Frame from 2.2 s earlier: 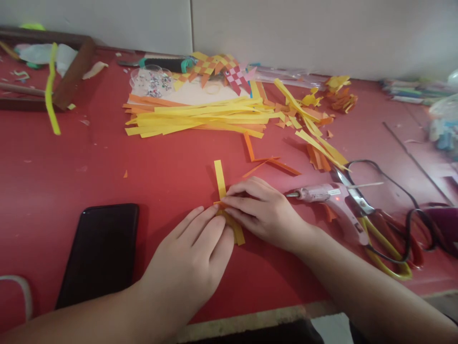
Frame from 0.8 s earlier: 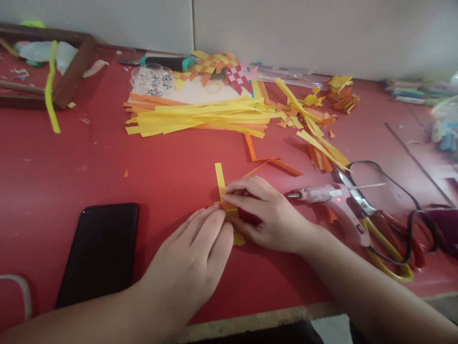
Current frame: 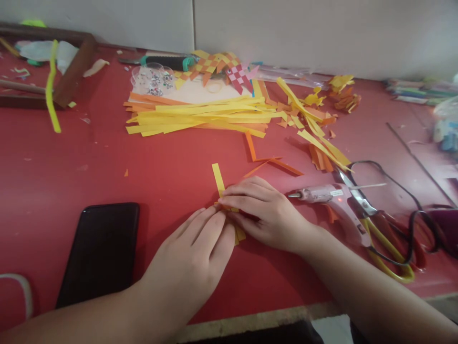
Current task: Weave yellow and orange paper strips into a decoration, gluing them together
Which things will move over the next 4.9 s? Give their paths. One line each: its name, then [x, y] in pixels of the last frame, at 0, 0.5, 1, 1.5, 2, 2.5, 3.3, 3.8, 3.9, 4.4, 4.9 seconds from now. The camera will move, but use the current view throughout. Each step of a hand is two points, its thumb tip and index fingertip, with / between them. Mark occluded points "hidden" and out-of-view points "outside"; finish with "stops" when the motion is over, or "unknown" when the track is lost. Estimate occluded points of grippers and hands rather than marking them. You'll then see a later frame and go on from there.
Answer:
right hand: [233, 211]/[221, 205] [236, 209]/[220, 199] [235, 210]/[220, 196] [236, 205]/[221, 195] [234, 206]/[222, 197] [240, 211]/[230, 194] [242, 204]/[235, 197] [258, 248]/[244, 244] [257, 247]/[243, 243] [255, 249]/[240, 245] [257, 248]/[239, 245]

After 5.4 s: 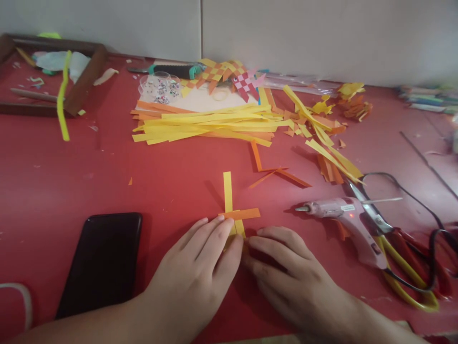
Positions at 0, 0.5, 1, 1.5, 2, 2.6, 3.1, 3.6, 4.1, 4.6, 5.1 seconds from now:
left hand: [220, 250]/[240, 235] [225, 251]/[243, 232] [222, 250]/[239, 229] [223, 250]/[240, 229] [222, 251]/[240, 227] [221, 255]/[235, 234] [217, 253]/[233, 233] [220, 254]/[231, 243] [221, 253]/[232, 244] [219, 254]/[232, 240] [219, 252]/[232, 238]
right hand: [262, 264]/[244, 263] [262, 266]/[243, 258] [260, 264]/[242, 248] [261, 265]/[242, 250] [260, 266]/[242, 249] [260, 239]/[241, 227] [258, 241]/[240, 229] [257, 244]/[238, 231] [257, 243]/[239, 231] [258, 229]/[243, 217] [252, 229]/[245, 226]

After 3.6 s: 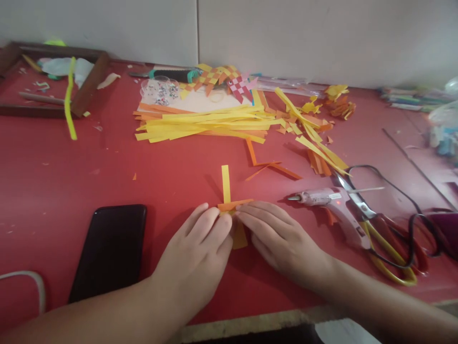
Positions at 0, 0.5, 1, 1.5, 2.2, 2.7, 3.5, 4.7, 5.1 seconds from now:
left hand: [220, 239]/[230, 231] [221, 238]/[231, 232] [219, 238]/[231, 228] [219, 238]/[231, 226] [217, 240]/[227, 233] [221, 237]/[228, 232] [220, 237]/[225, 240] [221, 237]/[227, 236] [220, 237]/[228, 233]
right hand: [254, 229]/[236, 218] [254, 228]/[237, 218] [254, 215]/[240, 206] [249, 217]/[243, 216] [246, 215]/[237, 210] [249, 214]/[234, 207] [247, 223]/[231, 217] [248, 216]/[234, 206] [247, 215]/[236, 200]

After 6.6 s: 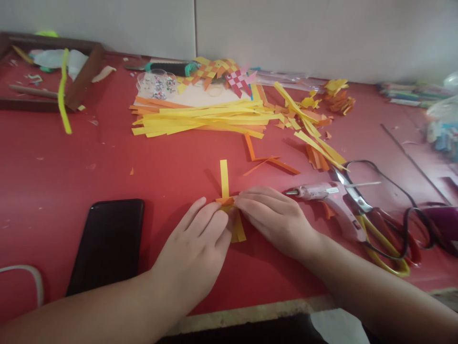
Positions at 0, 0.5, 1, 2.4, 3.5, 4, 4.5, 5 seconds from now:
woven yellow and orange paper strips: [230, 207] [231, 207] [233, 210] [234, 215] [235, 216] [233, 217] stops
left hand: [219, 231]/[228, 225] [218, 233]/[229, 222] [216, 231]/[227, 221] [220, 234]/[229, 222] [222, 233]/[231, 220] [216, 230]/[223, 231] [220, 230]/[225, 229] [215, 222]/[223, 222]
right hand: [247, 208]/[235, 209] [247, 208]/[234, 209] [246, 208]/[233, 206] [246, 209]/[223, 199] [243, 208]/[223, 201] [247, 218]/[224, 210] [235, 214]/[223, 208] [237, 220]/[222, 207]

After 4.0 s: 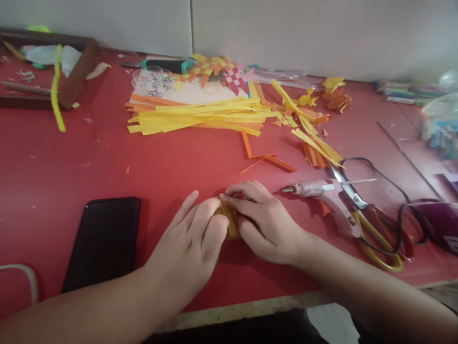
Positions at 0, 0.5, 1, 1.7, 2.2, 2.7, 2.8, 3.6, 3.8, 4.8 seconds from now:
left hand: [213, 227]/[220, 228] [216, 227]/[221, 226] [212, 219]/[220, 219] [214, 221]/[221, 223] [218, 226]/[230, 208] [220, 226]/[227, 212] [221, 225]/[228, 211] [221, 226]/[229, 215] [220, 225]/[230, 212] [214, 227]/[224, 213]
right hand: [243, 215]/[221, 207] [232, 212]/[220, 205] [234, 217]/[218, 204] [236, 215]/[225, 183] [244, 202]/[233, 191] [239, 234]/[237, 215] [240, 225]/[236, 215] [239, 202]/[229, 203] [239, 199]/[230, 195] [246, 217]/[234, 211]

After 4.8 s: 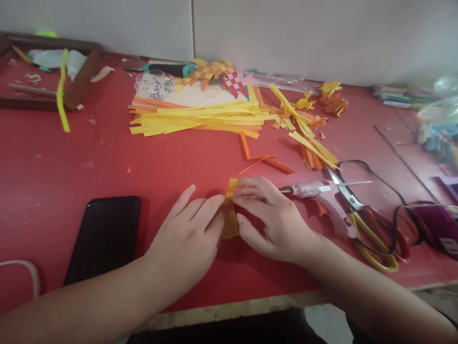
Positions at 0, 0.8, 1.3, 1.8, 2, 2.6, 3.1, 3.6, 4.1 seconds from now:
left hand: [212, 226]/[223, 212] [214, 225]/[224, 211] [215, 225]/[224, 215] [215, 226]/[227, 208] [215, 227]/[225, 213] [217, 226]/[229, 209] [206, 220]/[221, 210] [212, 222]/[216, 211] [212, 207]/[214, 200]
right hand: [243, 216]/[232, 210] [242, 213]/[226, 207] [250, 211]/[235, 179] [254, 215]/[240, 204] [254, 218]/[238, 207] [259, 214]/[244, 209] [251, 217]/[236, 217] [237, 219]/[236, 213] [240, 219]/[229, 224]

